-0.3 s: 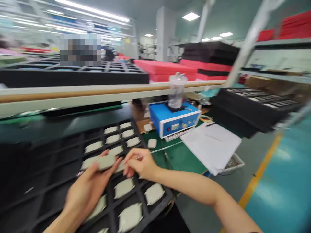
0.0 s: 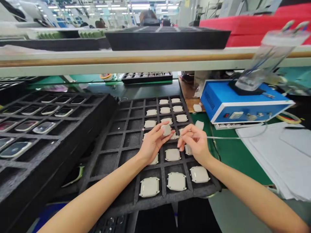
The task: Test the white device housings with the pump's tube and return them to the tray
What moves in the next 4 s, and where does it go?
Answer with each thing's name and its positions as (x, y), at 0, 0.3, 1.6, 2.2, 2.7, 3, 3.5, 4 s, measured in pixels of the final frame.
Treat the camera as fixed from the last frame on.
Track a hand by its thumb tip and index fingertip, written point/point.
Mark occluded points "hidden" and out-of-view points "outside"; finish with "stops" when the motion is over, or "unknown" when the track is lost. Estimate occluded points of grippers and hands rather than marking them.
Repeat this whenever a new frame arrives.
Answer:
white device housing: (166, 130) (170, 133) (168, 135) (169, 135) stops
clear pump tube: (233, 138) (221, 136) (210, 136) (210, 136) (224, 134) (228, 133) stops
left hand: (165, 129)/(169, 122) (170, 133)/(174, 125) (169, 135)/(173, 128) stops

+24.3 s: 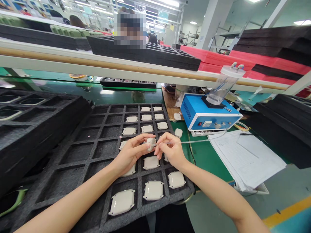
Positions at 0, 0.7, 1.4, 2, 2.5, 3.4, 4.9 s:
white device housing: (151, 144) (151, 144) (136, 135) (109, 134) (106, 141) (99, 152) (99, 152)
clear pump tube: (197, 141) (197, 142) (201, 158) (208, 161) (204, 149) (203, 160) (201, 159)
white device housing: hidden hidden (148, 144) (148, 144) (147, 146) (147, 130) (151, 142)
left hand: (151, 144)/(154, 137) (151, 144)/(155, 136) (134, 131)/(141, 130) (110, 131)/(112, 132) (107, 150)/(109, 140) (148, 132)/(150, 130) (151, 142)/(152, 140)
right hand: (159, 145)/(160, 144) (159, 145)/(159, 144) (155, 155)/(149, 150) (157, 139)/(155, 142) (150, 146)/(146, 142) (153, 130)/(150, 132) (159, 133)/(158, 137)

